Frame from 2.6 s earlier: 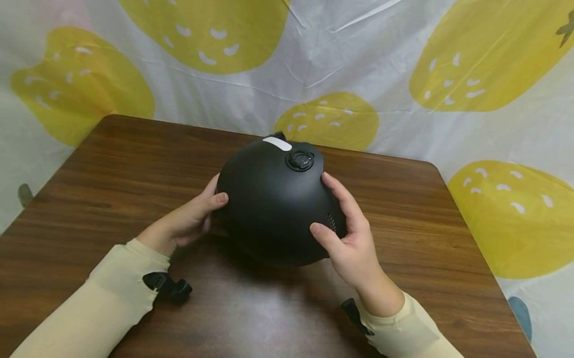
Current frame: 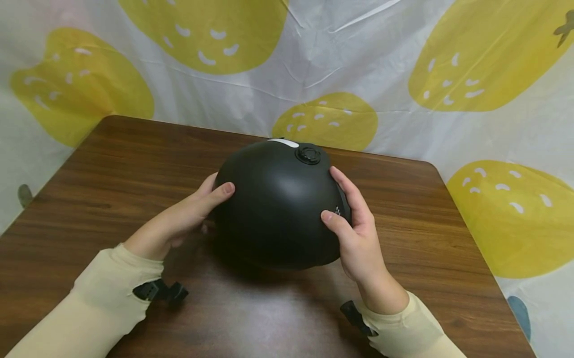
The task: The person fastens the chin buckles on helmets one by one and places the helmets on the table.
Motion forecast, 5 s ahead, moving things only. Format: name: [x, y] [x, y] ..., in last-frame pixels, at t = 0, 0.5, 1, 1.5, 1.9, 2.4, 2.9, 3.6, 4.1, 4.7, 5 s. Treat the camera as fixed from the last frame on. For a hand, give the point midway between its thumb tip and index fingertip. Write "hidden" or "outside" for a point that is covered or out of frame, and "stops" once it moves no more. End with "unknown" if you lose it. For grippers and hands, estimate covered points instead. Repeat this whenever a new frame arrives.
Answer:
black helmet: hidden [280, 204] [277, 201] [275, 201] [274, 199] [274, 200] [273, 198] [272, 197] stops

